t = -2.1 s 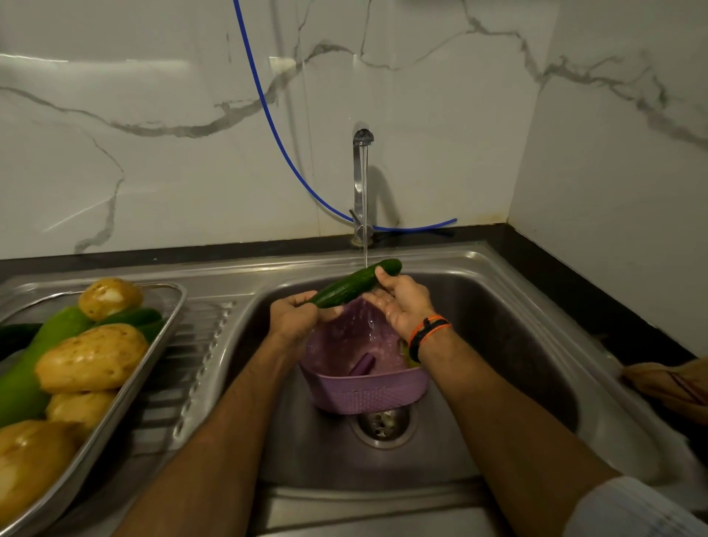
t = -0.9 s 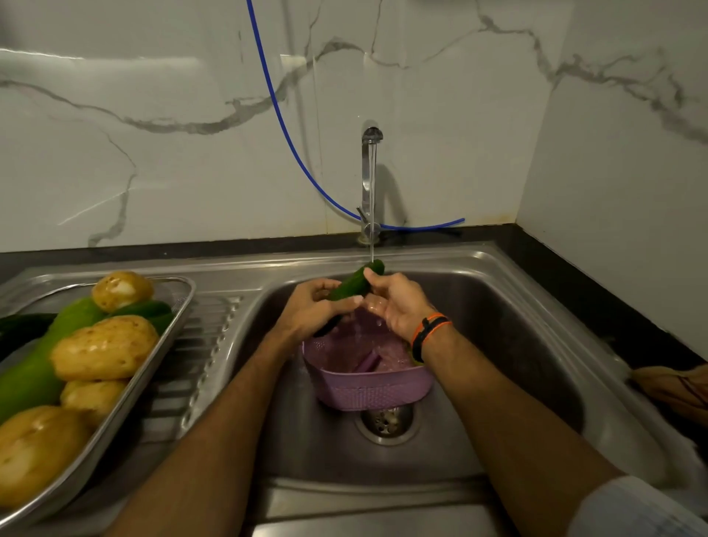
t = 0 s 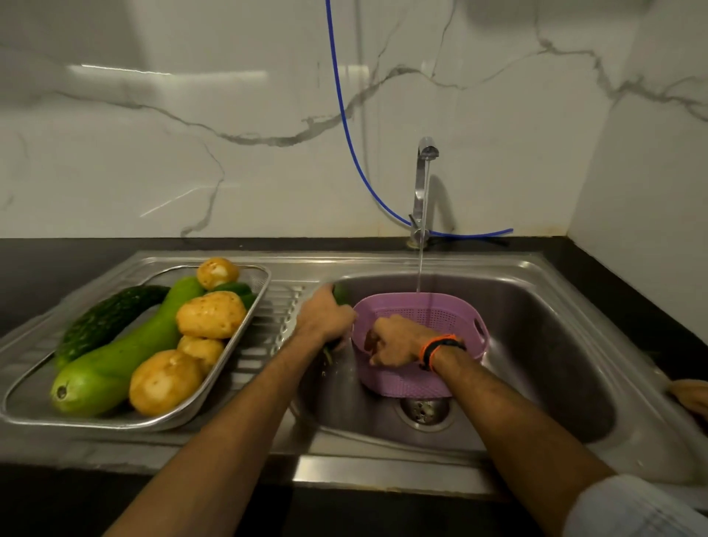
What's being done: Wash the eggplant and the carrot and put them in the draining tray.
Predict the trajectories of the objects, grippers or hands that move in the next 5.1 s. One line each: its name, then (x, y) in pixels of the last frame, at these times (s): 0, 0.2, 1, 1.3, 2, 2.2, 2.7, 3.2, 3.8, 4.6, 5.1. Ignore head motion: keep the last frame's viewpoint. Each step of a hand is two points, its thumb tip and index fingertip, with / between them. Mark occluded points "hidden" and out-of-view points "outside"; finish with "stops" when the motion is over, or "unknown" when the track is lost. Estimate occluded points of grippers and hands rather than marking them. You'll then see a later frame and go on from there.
smooth dark green cucumber: (337, 309) (339, 291) (319, 297) (236, 267) (165, 311) (164, 326) (162, 308) stops
slender purple eggplant: (411, 354) (411, 354) (411, 354) (411, 354) (411, 354) (411, 354) (411, 354) (411, 354) (408, 330) (410, 283) (417, 282)
left hand: (357, 316)/(347, 297) (359, 298)/(340, 268) (334, 304)/(317, 276) (257, 276)/(236, 239) (179, 297)/(163, 289) (196, 285)/(173, 257) (361, 305)/(348, 285) (419, 352)/(392, 344) (407, 332)/(395, 336) (414, 280)/(428, 278) unknown
right hand: (374, 362)/(370, 349) (378, 362)/(371, 349) (365, 342)/(361, 333) (285, 303)/(288, 277) (194, 320)/(216, 283) (223, 300)/(249, 259) (409, 313)/(414, 290) (435, 351)/(437, 341) (428, 348)/(433, 343) (404, 261)/(417, 252) (407, 256)/(406, 266)

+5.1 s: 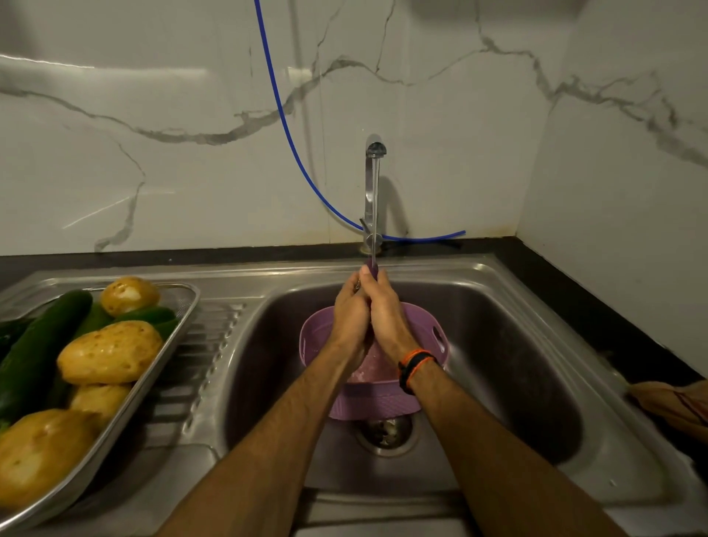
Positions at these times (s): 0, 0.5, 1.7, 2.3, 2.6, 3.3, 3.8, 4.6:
right hand: (358, 265)/(359, 276) (364, 258)/(378, 256) (359, 253)/(371, 255) (363, 257)/(377, 258) (364, 267)/(365, 265) (365, 281)/(365, 261) (359, 259)/(371, 257) (350, 265)/(351, 272)

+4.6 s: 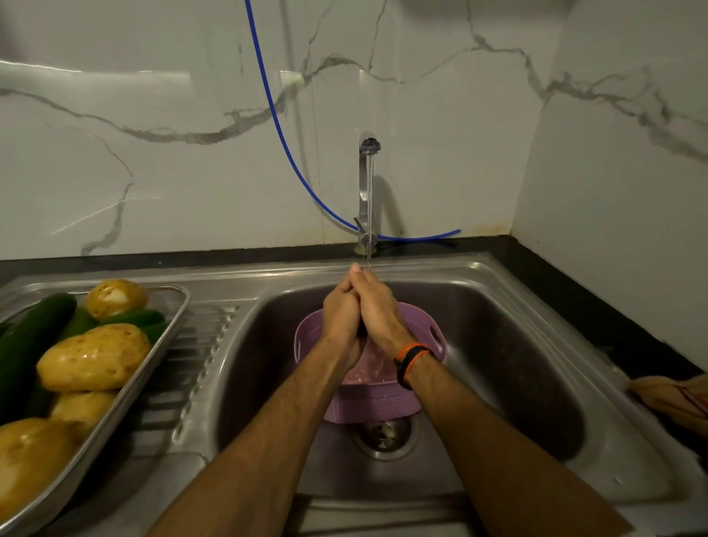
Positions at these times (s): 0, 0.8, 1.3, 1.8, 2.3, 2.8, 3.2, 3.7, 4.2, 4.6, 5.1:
left hand: (360, 328)/(345, 302) (366, 287)/(371, 273) unknown
right hand: (345, 264)/(346, 271) (360, 276)/(354, 275) (357, 270)/(355, 271) (355, 256)/(357, 259) (363, 270)/(358, 274) (375, 280)/(370, 265) (351, 261)/(357, 264) (352, 279)/(355, 283) (357, 262)/(368, 264) (365, 320)/(340, 285) (362, 301)/(366, 281)

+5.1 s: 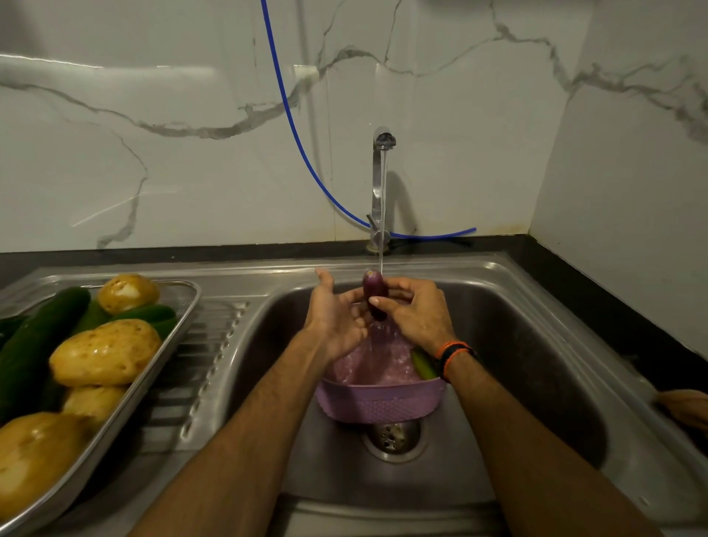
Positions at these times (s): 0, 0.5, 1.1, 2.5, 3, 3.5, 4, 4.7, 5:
slender purple eggplant: (376, 296) (379, 297) (360, 292) (298, 339) (191, 270) hidden hidden (68, 313) (68, 313)
left hand: (324, 267)/(378, 290) (338, 272)/(377, 286) (369, 271)/(361, 260) (313, 345)/(297, 318) (187, 290)/(169, 237) (97, 309)/(101, 279) (86, 312)/(89, 278) (357, 345)/(347, 323) (395, 362)/(389, 340)
right hand: (373, 300)/(378, 280) (375, 294)/(380, 283) (364, 282)/(357, 292) (328, 390)/(342, 396) (252, 337)/(251, 314) (140, 326)/(157, 295) (150, 330)/(167, 291) (419, 332)/(421, 309) (445, 348)/(449, 331)

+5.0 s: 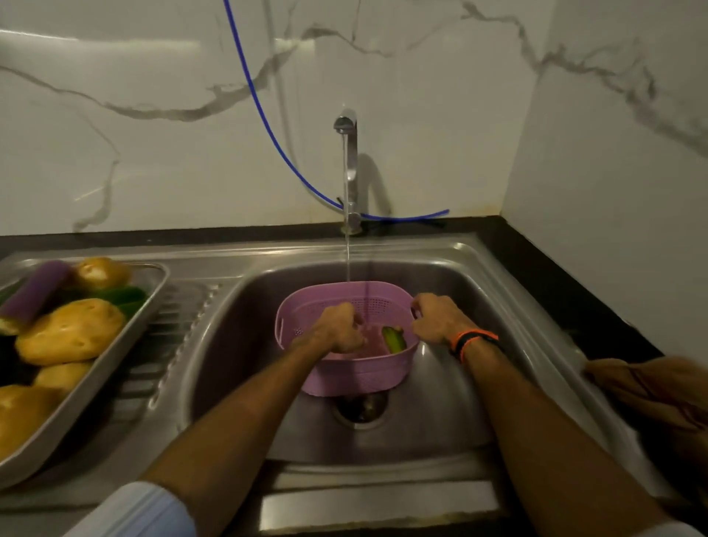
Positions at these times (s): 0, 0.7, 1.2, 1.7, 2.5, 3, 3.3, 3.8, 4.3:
small green pointed gourd: (394, 340) (376, 316) (363, 298) (340, 281) hidden hidden hidden hidden hidden
left hand: (363, 338)/(360, 319) (399, 332)/(399, 324) (364, 291)/(357, 294) (342, 281)/(353, 273) (341, 260)/(356, 269) (329, 255)/(346, 261) (339, 260)/(353, 264) (341, 267)/(355, 263) (345, 267)/(356, 265)
right hand: (408, 325)/(415, 309) (410, 319)/(414, 307) (400, 302)/(413, 303) (343, 282)/(339, 273) (329, 252)/(331, 252) (319, 255)/(331, 245) (323, 256)/(332, 246) (333, 252)/(342, 243) (330, 247)/(343, 234)

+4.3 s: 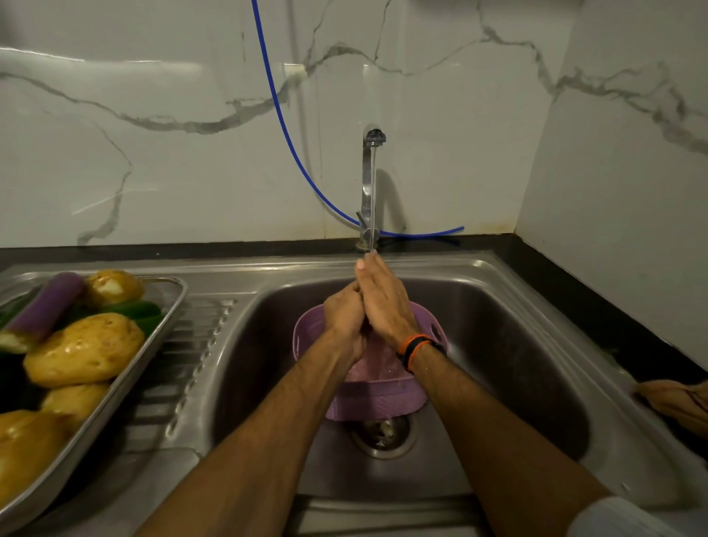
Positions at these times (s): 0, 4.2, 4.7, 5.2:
right hand: (357, 262)/(366, 248) (346, 255)/(358, 248) (365, 279)/(372, 258) (355, 285)/(359, 261)

